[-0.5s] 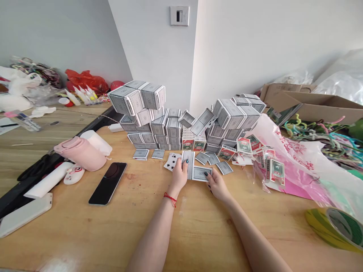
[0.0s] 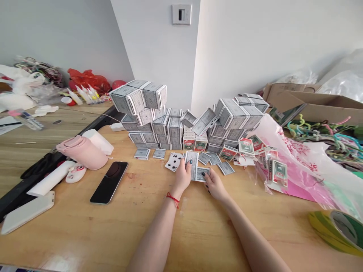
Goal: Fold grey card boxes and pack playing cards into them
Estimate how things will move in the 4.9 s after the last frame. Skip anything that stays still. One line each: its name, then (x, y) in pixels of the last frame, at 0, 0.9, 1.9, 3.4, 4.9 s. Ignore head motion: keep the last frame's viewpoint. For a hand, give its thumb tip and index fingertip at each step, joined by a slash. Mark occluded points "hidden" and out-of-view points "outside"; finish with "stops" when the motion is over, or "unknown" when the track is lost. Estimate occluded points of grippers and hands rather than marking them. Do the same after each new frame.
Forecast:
folded grey-backed playing card: (202, 175) hidden (198, 166) (197, 166) (202, 169)
folded grey-backed playing card: (226, 168) (226, 168) (215, 161) (209, 170) (213, 169)
right hand: (203, 173)/(206, 177) (188, 188)/(181, 175) (212, 165)/(219, 154) (208, 174)/(209, 163) (216, 168)/(217, 162)

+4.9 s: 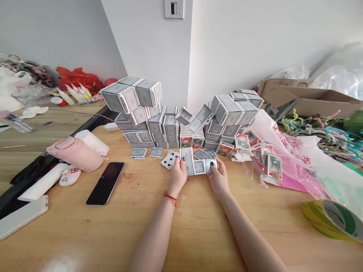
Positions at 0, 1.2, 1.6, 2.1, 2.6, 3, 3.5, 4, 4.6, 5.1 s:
grey-backed playing card assembly: (188, 161) (190, 163) (189, 163) (185, 160) (157, 157) (158, 157) (156, 157) (170, 155) (178, 154) (178, 154)
folded grey-backed playing card: (210, 165) (204, 168) (203, 170) (200, 159) (170, 149) (172, 150) (168, 148) (180, 144) (184, 141) (181, 140)
grey-backed black-suit playing card: (169, 160) (169, 160) (169, 160) (169, 160) (169, 160) (177, 159) (174, 165) (193, 160) (195, 169) (194, 169)
left hand: (184, 160)/(185, 165) (186, 161)/(187, 166) (186, 162)/(187, 164) (182, 158)/(183, 158) (151, 158)/(154, 163) (152, 158)/(154, 164) (151, 159)/(152, 164) (168, 156)/(156, 153) (173, 156)/(169, 148) (175, 156)/(167, 149)
right hand: (213, 164)/(214, 158) (206, 168)/(206, 160) (204, 170)/(205, 162) (212, 164)/(208, 157) (184, 175)/(178, 171) (171, 170)/(166, 167) (180, 169)/(172, 170) (196, 165)/(195, 163) (209, 171)/(201, 169) (197, 171)/(198, 166)

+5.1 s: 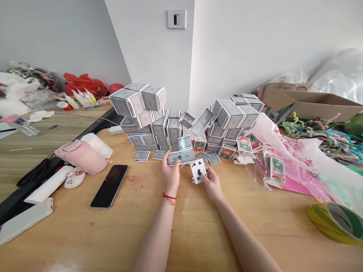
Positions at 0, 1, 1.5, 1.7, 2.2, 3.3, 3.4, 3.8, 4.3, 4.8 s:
grey-backed playing card assembly: (181, 156) (183, 157) (184, 158) (186, 158) (188, 159) (185, 177) (184, 180) (181, 177) (182, 178) (184, 178)
folded grey-backed playing card: (185, 143) (187, 144) (189, 144) (188, 145) (190, 145) (180, 159) (178, 161) stops
grey-backed black-suit playing card: (199, 171) (195, 177) (197, 177) (201, 174) (203, 173) (205, 183) (204, 184) (203, 181) (202, 179) (204, 177)
left hand: (179, 159)/(170, 151) (180, 159)/(169, 151) (182, 160)/(172, 152) (184, 161)/(173, 155) (187, 162)/(180, 155) (182, 167)/(187, 167) (185, 167)/(189, 168) (183, 168)/(187, 164) unknown
right hand: (201, 173)/(201, 169) (197, 177)/(199, 175) (200, 176)/(198, 172) (204, 174)/(202, 170) (207, 172)/(205, 168) (203, 178)/(203, 176) (203, 179)/(203, 178) (202, 176)/(199, 176) (202, 173)/(201, 174) (204, 172)/(203, 173)

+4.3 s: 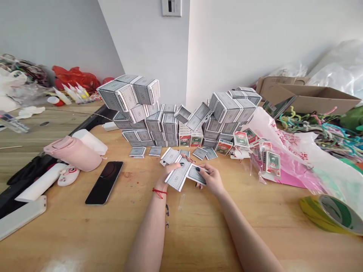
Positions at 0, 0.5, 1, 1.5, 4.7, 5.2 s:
grey-backed black-suit playing card: (196, 175) (198, 173) (198, 175) (199, 174) (182, 185) (183, 186)
right hand: (198, 169)/(197, 169) (200, 167)/(199, 168) (196, 174)/(197, 172) (197, 173)/(199, 172) (180, 184)/(182, 189) (181, 183)/(183, 188)

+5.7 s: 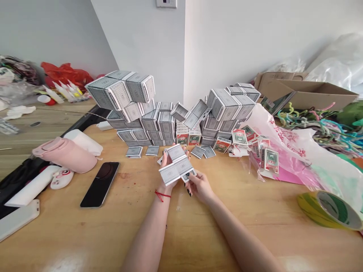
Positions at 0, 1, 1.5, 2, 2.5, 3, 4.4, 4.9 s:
grey-backed playing card assembly: (176, 170) (190, 164) (194, 167) (190, 164) (190, 165) (189, 166) (184, 175) (179, 181)
folded grey-backed playing card: hidden (191, 149) (192, 151) (194, 150) (195, 152) (195, 153) (176, 162) (174, 165)
grey-backed black-suit playing card: (188, 175) (204, 159) (206, 158) (205, 162) (206, 164) (205, 164) (196, 173) (191, 180)
right hand: (188, 174)/(188, 179) (202, 164)/(206, 154) (209, 160)/(206, 160) (205, 163)/(208, 166) (204, 164)/(207, 169) (203, 165)/(205, 169) (195, 175)/(194, 171) (188, 182)/(192, 184)

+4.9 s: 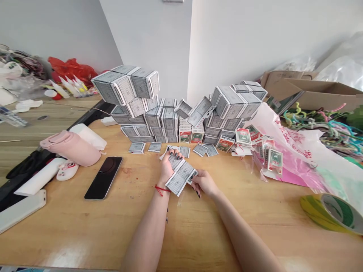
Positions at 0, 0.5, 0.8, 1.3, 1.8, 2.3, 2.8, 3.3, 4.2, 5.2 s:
grey-backed playing card assembly: (180, 178) (194, 160) (197, 158) (195, 173) (194, 178) (196, 176) (193, 177) (185, 179) (184, 178) (188, 179)
folded grey-backed playing card: (176, 162) (182, 150) (185, 152) (190, 155) (185, 159) (183, 159) (183, 159) (180, 157) (183, 159) (184, 160)
grey-backed black-suit playing card: (192, 178) (206, 158) (206, 159) (207, 160) (204, 162) (201, 160) (197, 162) (195, 165) stops
left hand: (172, 150)/(171, 157) (171, 149)/(179, 144) (182, 154)/(188, 148) (191, 163)/(196, 161) (196, 164)/(198, 165) (196, 164)/(197, 164) (195, 166)/(195, 167) (188, 166)/(192, 165) (195, 169)/(197, 165) (195, 167)/(197, 164)
right hand: (190, 179)/(193, 181) (205, 162)/(203, 165) (216, 163)/(210, 154) (204, 164)/(205, 160) (201, 164)/(201, 161) (203, 163)/(202, 161) (201, 165)/(201, 164) (197, 168)/(194, 172) (195, 170)/(194, 176) (198, 168)/(196, 174)

